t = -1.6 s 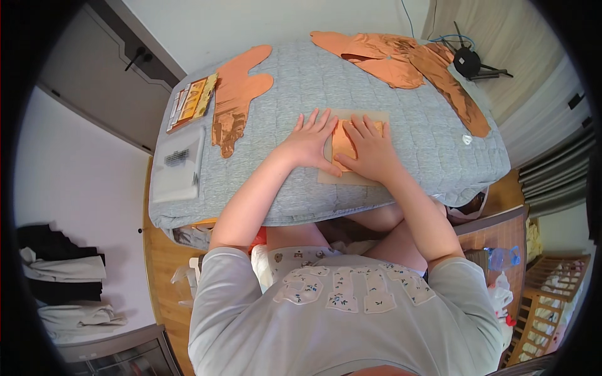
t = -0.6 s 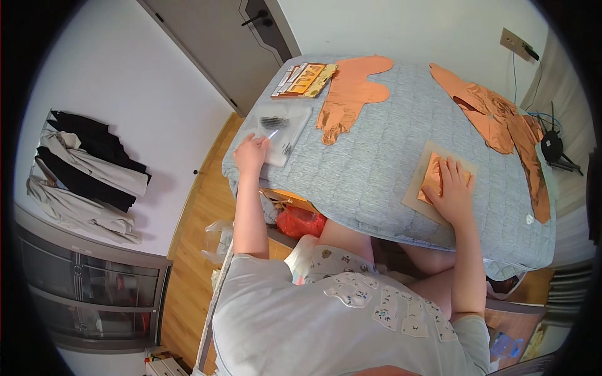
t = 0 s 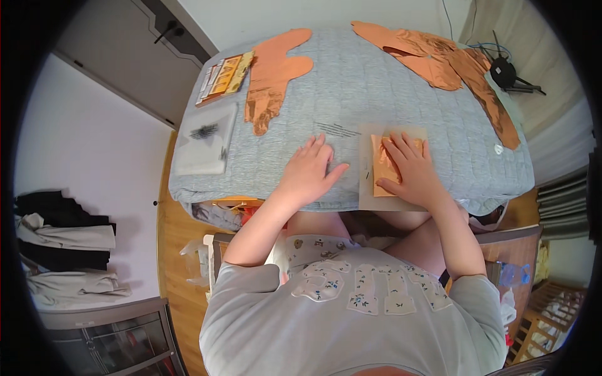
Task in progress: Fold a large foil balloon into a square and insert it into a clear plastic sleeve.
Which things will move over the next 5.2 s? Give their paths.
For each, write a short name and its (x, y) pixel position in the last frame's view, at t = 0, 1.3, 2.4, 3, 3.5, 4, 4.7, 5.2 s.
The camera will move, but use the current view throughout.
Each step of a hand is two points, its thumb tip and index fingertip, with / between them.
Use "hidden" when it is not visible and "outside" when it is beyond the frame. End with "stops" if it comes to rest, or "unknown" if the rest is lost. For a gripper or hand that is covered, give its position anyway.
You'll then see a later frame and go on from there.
folded copper foil balloon on cardboard backing: hidden (408, 128) (373, 144) (357, 141) (348, 137) (329, 135) (334, 145) (376, 187)
clear plastic sleeve with warning text: (334, 155) (342, 152) (357, 144) (351, 142) (346, 139) (330, 136) (334, 146) (384, 188)
left hand: (337, 166)/(325, 155) (355, 139)/(349, 119) (369, 129)/(362, 109) (369, 129)/(364, 111) (372, 127)/(364, 110) (376, 130)/(366, 110) (359, 151)/(352, 121) (369, 182)/(363, 147)

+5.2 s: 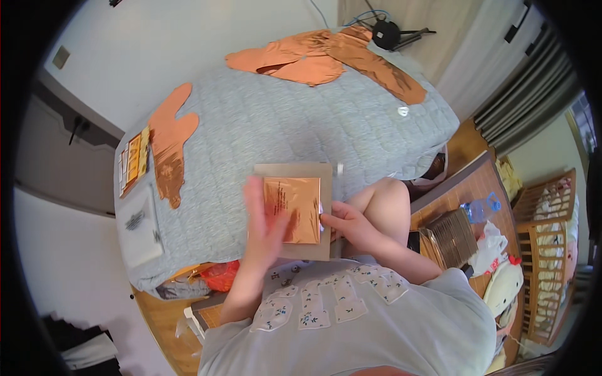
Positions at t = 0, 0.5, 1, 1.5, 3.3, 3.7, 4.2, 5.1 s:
folded copper foil balloon on cardboard backing: (292, 210) (306, 200) (310, 196) (307, 179) (291, 151) stops
clear plastic sleeve with warning text: (294, 210) (310, 199) (312, 196) (309, 180) (293, 153) stops
left hand: (282, 209)/(263, 180) (255, 193)/(263, 188) (258, 196)/(268, 189) (270, 182)/(273, 164) (306, 159)/(307, 132) (310, 159)/(307, 131) (302, 155)/(304, 125) (309, 159)/(308, 130)
right hand: (322, 216)/(313, 207) (346, 207)/(333, 199) (348, 197)/(338, 192) (351, 184)/(337, 182) (367, 161)/(370, 159) (336, 149)/(344, 145) (317, 195)/(311, 168) (317, 191)/(312, 174)

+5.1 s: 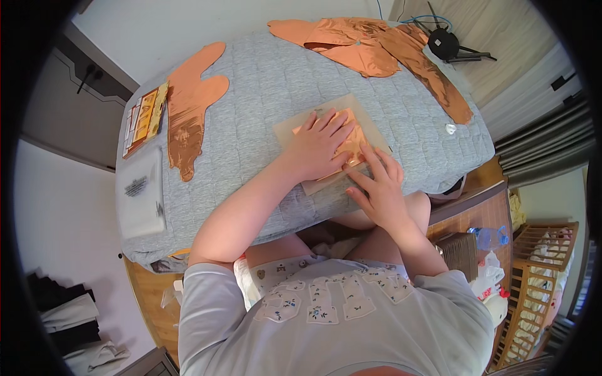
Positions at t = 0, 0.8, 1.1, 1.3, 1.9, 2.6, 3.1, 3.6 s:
folded copper foil balloon on cardboard backing: (330, 142) (332, 140) (331, 150) (333, 158) (340, 184) (328, 190) (325, 185) (327, 202)
clear plastic sleeve with warning text: (332, 145) (334, 145) (332, 153) (333, 161) (340, 182) (328, 188) (324, 183) (327, 199)
left hand: (347, 153)/(352, 122) (350, 168)/(352, 122) (341, 182)/(355, 134) (338, 193)/(357, 143) (312, 238)/(314, 220) (299, 239)/(300, 227) (290, 225)/(287, 213) (277, 227)/(275, 209)
right hand: (350, 191)/(350, 171) (355, 204)/(359, 196) (417, 194)/(413, 194) (386, 194)/(388, 174) (382, 214)/(379, 206) (379, 213)/(377, 210) (376, 207)/(375, 200) (378, 224)/(372, 226)

